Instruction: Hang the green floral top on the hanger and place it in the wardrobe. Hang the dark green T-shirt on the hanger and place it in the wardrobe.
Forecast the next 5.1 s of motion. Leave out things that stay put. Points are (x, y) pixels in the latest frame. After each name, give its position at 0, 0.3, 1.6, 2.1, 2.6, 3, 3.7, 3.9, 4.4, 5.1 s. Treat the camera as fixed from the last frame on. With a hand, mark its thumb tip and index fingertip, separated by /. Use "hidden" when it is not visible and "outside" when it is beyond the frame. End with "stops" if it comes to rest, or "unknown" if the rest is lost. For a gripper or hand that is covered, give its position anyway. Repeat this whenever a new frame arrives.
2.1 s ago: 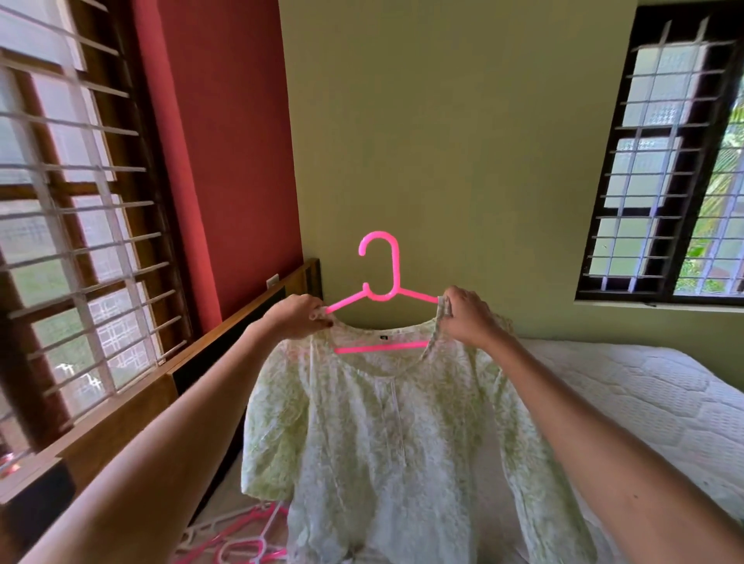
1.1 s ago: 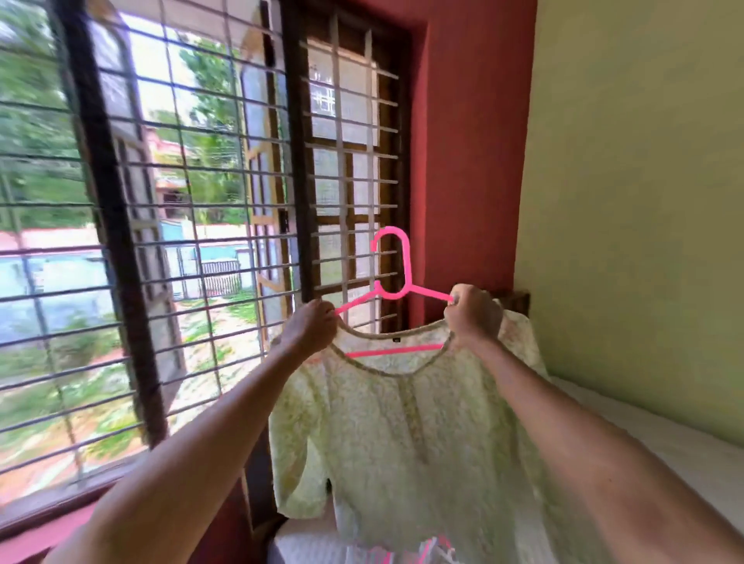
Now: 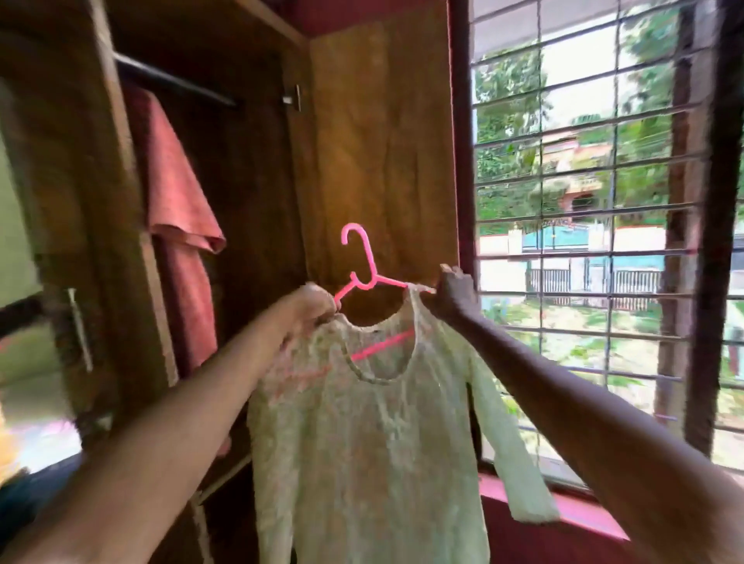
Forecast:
light green floral top: (378, 459) (316, 416) hidden (209, 238) (240, 268) (247, 266) hidden hidden hidden hidden
pink plastic hanger: (369, 286) (305, 270) hidden hidden hidden hidden hidden hidden hidden hidden
left hand: (323, 314)/(337, 313) (302, 284)/(309, 286) (124, 93)/(99, 91) (123, 93)/(99, 87) (222, 175)/(197, 155) (305, 301)/(296, 300) (524, 493)/(529, 486) outside unknown
right hand: (422, 290)/(433, 282) (301, 277)/(308, 295) unknown

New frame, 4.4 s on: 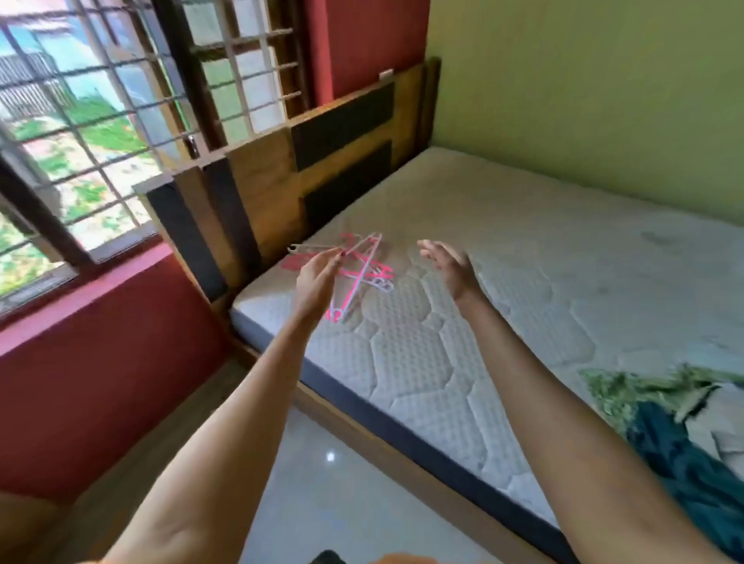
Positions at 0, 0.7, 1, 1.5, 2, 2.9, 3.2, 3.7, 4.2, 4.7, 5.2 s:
dark green T-shirt: (692, 477) (692, 477) (692, 477) outside outside (567, 271) (489, 255) (459, 261) (468, 241) (450, 241) (391, 310)
left hand: (343, 257)/(345, 255) (570, 289)/(564, 286) (631, 336)/(629, 328) (714, 437)/(705, 436) outside/(731, 367) (518, 210)/(534, 207) (489, 150)/(495, 149) (449, 186)/(457, 187) (450, 151)/(459, 142) (333, 149)/(343, 139) (332, 266)/(331, 270)
right hand: (421, 245)/(414, 246) (637, 324)/(628, 323) (707, 383)/(700, 390) outside outside (605, 181)/(605, 205) (494, 177)/(508, 171) (440, 213)/(430, 206) (476, 151)/(487, 143) (520, 157)/(510, 143) (431, 269)/(417, 271)

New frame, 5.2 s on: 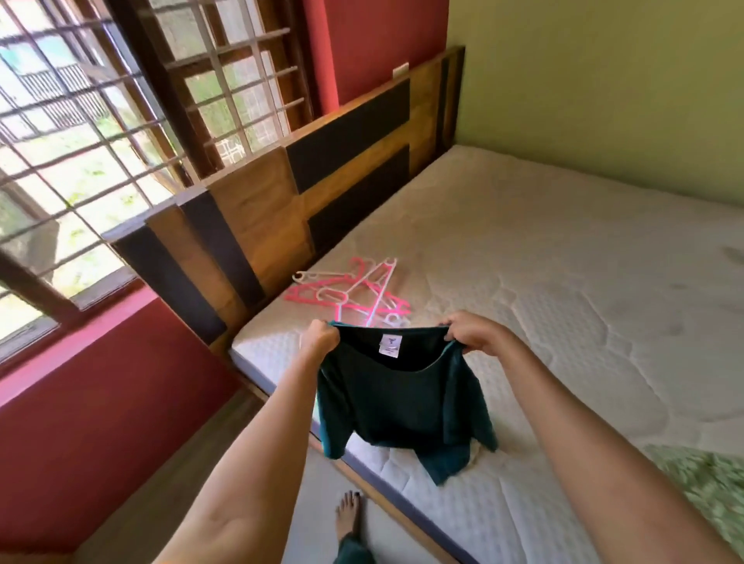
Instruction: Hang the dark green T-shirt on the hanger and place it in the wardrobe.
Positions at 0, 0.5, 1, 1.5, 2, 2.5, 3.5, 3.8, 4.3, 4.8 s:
dark green T-shirt: (401, 401) (358, 391) (342, 394) (367, 377) (421, 350) (443, 331) (429, 305) (446, 303) (469, 287) (453, 279)
white plastic hanger: (360, 297) (360, 297) (356, 298) (408, 273) (563, 262) (607, 264) (591, 235) (596, 233) (628, 212) (600, 190)
left hand: (328, 333)/(328, 334) (318, 341)/(323, 345) (312, 350)/(321, 351) (363, 298)/(370, 301) (456, 229)/(465, 239) (437, 169)/(433, 163) (466, 144)/(460, 149) (509, 147)/(503, 148) (537, 135)/(534, 138) (581, 144)/(563, 151)
right hand: (455, 339)/(436, 342) (350, 336)/(351, 342) (337, 345)/(343, 346) (361, 318)/(355, 320) (514, 218)/(549, 235) (603, 213)/(617, 258) (583, 191)/(607, 232) (588, 187)/(619, 225) (623, 164)/(643, 210) (634, 119)/(623, 157)

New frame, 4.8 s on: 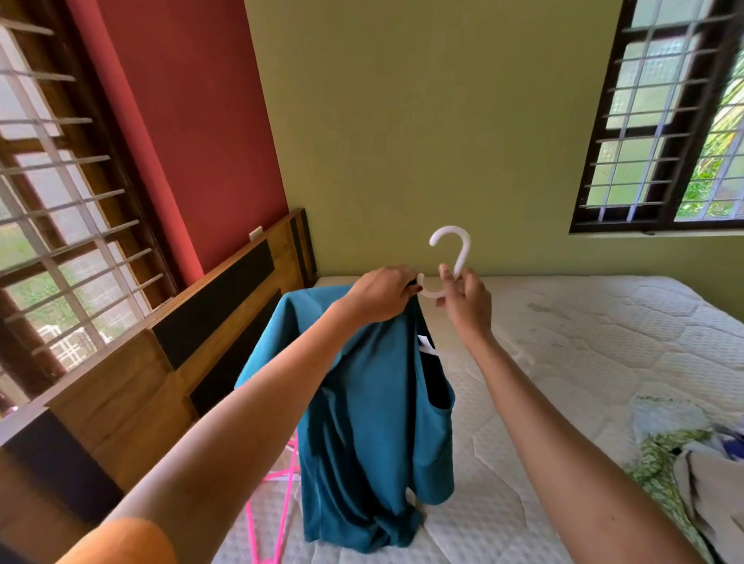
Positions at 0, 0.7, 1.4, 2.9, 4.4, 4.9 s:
dark green T-shirt: (366, 413) (372, 395) (377, 395) (390, 384) (352, 392) (296, 427)
white plastic hanger: (439, 302) (362, 274) (381, 260) (413, 257) (329, 237) (210, 256)
left hand: (415, 284)/(406, 289) (341, 266)/(332, 282) (358, 247)/(347, 268) (329, 251)/(323, 271) (264, 259)/(263, 265) (112, 310)/(124, 321)
right hand: (438, 264)/(443, 285) (485, 319)/(493, 314) (428, 288)/(458, 272) (445, 273)/(445, 257) (353, 240)/(356, 228) (290, 244)/(281, 252)

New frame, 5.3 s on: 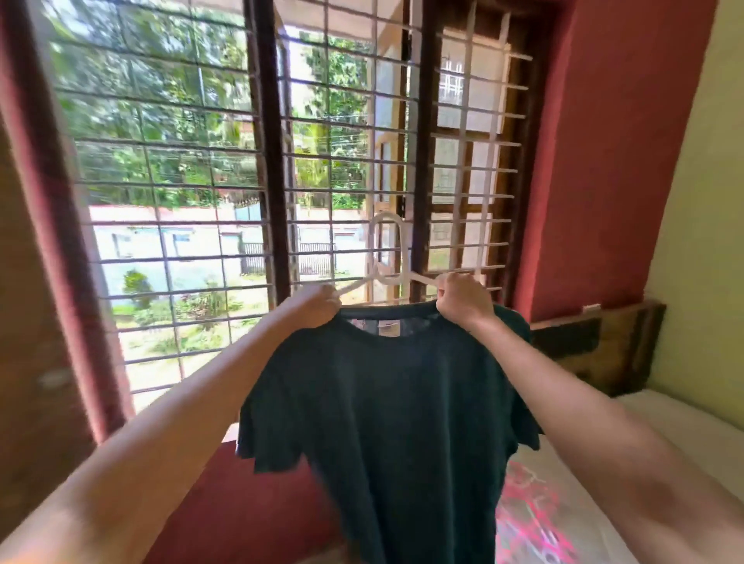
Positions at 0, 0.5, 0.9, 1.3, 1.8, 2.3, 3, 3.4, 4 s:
dark green T-shirt: (401, 442) outside outside outside outside outside outside outside outside
white plastic hanger: (393, 281) outside outside outside outside hidden hidden hidden hidden
left hand: (333, 295)/(328, 309) outside outside outside unknown
right hand: (443, 290)/(437, 293) (62, 293)/(69, 290) outside outside outside unknown

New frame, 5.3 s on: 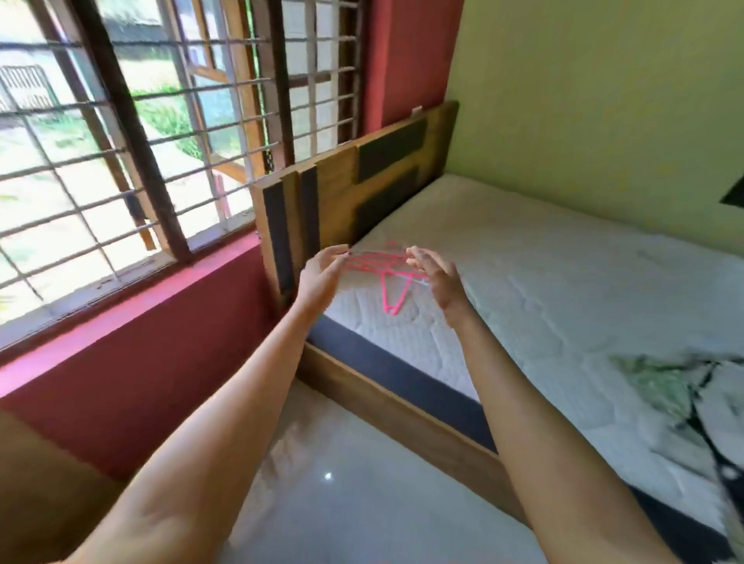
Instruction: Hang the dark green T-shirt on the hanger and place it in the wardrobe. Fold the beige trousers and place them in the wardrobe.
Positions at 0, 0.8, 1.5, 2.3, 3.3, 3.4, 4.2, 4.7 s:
beige trousers: (715, 413) (715, 413) (715, 413) outside outside outside (637, 172) (602, 189)
left hand: (353, 255)/(352, 251) (666, 293)/(655, 294) outside outside outside outside outside/(714, 35) (638, 46)/(653, 35)
right hand: (408, 251)/(405, 253) (729, 320)/(718, 320) outside outside outside outside (741, 61)/outside (719, 51)/(728, 68)

